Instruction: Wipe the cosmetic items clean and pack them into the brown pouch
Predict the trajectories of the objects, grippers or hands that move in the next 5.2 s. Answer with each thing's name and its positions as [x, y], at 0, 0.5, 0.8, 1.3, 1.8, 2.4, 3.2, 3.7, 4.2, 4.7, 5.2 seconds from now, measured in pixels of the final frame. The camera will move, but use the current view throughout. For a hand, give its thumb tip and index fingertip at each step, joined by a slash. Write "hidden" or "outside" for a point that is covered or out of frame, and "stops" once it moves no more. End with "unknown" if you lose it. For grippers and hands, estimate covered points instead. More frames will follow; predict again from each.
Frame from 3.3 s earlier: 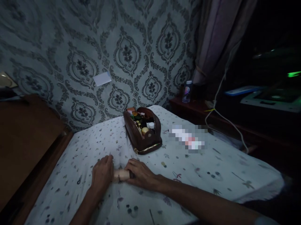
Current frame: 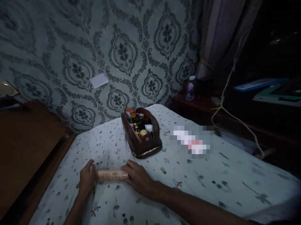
beige cosmetic tube: [113, 175] [116, 176] [98, 178] [113, 180] [111, 181] [112, 178] [99, 185] [114, 185] [111, 186] [114, 178] [120, 181]
white wipe: hidden hidden hidden hidden [93, 174] [93, 175] [123, 175] [105, 182] [95, 177] [107, 177] [119, 176]
right hand: [125, 180]/[121, 174] [124, 180]/[123, 173] [125, 181]/[125, 177] [124, 179]/[123, 177] [122, 184]/[123, 178] [123, 182]/[121, 175] [125, 187]/[126, 182] [124, 188]/[122, 179] [123, 187]/[121, 179] [125, 184]/[123, 176] [125, 187]/[124, 180]

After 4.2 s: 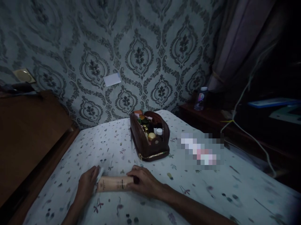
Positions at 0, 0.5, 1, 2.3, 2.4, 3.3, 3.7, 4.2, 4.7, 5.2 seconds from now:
beige cosmetic tube: [116, 184] [119, 177] [126, 180] [120, 173] [121, 173] [119, 168] [121, 172] [119, 167] [123, 166] [123, 151]
white wipe: [100, 173] [112, 174] [124, 175] [103, 167] [108, 166] [102, 162] [107, 159] [114, 162] [121, 165] [129, 169]
left hand: [99, 167]/[96, 177] [103, 159]/[102, 164] [119, 169]/[120, 175] [102, 157]/[103, 160] [107, 157]/[109, 158] [100, 153]/[104, 154] [112, 154]/[110, 153] unknown
right hand: [129, 187]/[126, 178] [130, 184]/[128, 176] [130, 187]/[129, 180] [129, 180]/[128, 173] [129, 178]/[129, 174] [128, 170]/[126, 174] [129, 169]/[126, 176] [126, 175]/[125, 175] [127, 171]/[125, 172] [131, 164]/[128, 158]

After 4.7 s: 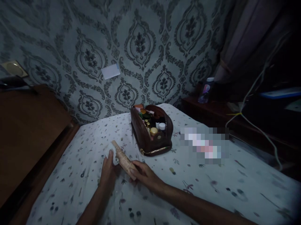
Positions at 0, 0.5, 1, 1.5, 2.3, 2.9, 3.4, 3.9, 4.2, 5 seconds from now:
beige cosmetic tube: [125, 162] [124, 147] [122, 168] [122, 162] [113, 150] [119, 165] [118, 159] [134, 154] [140, 151] [152, 147]
white wipe: [123, 161] [131, 164] [107, 157] [105, 154] [124, 166] [105, 159] [102, 159] [112, 169] [119, 174] [138, 173]
right hand: [129, 168]/[126, 168] [133, 160]/[129, 154] [130, 165]/[124, 171] [128, 169]/[128, 168] [129, 169]/[127, 160] [127, 165]/[126, 179] [131, 161]/[131, 163] unknown

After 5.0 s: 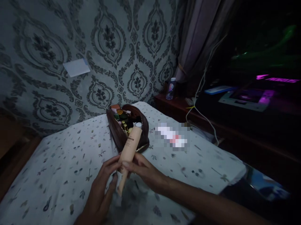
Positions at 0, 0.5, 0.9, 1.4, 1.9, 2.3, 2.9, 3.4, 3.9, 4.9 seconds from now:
beige cosmetic tube: [129, 153] [124, 168] [142, 137] [141, 107] [127, 121] [128, 126] [129, 128] [130, 128] [128, 125] [132, 123]
white wipe: [115, 187] [118, 182] [93, 165] [99, 166] [100, 165] [102, 165] [102, 166] [102, 165] [80, 162] hidden
left hand: [115, 175]/[123, 163] [116, 161]/[113, 145] [100, 145]/[103, 142] [100, 150]/[103, 151] [103, 153]/[106, 156] [104, 154]/[106, 156] [104, 154]/[107, 156] [103, 153]/[106, 156] [80, 146]/[82, 147] [103, 112]/[102, 107]
right hand: [124, 163]/[120, 159] [123, 184]/[117, 172] [140, 141]/[136, 134] [134, 116]/[136, 105] [130, 120]/[121, 118] [130, 116]/[124, 116] [121, 119]/[120, 116] [122, 119]/[123, 114] [123, 114]/[122, 111] [135, 102]/[129, 110]

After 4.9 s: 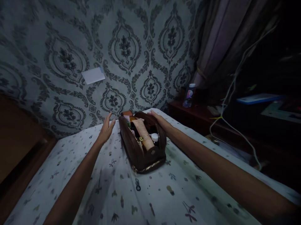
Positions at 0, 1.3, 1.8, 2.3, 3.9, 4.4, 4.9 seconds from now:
left hand: [115, 120]/[115, 115] [138, 134]/[137, 122] [156, 151]/[152, 133] [153, 148]/[151, 135] [129, 114]/[132, 115] unknown
right hand: [150, 110]/[143, 119] [141, 113]/[138, 117] [140, 114]/[138, 117] [130, 123]/[132, 115] [128, 129]/[127, 117] unknown

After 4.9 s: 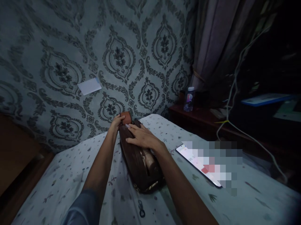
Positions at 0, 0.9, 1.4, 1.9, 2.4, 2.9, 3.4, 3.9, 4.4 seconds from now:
left hand: [125, 113]/[126, 113] [130, 120]/[130, 121] [130, 125]/[132, 121] [131, 134]/[133, 124] [153, 170]/[144, 141] [150, 168]/[149, 145] [156, 176]/[149, 145] [146, 171]/[147, 147] [128, 124]/[129, 121]
right hand: [126, 140]/[126, 128] [125, 140]/[126, 129] [126, 138]/[132, 120] unknown

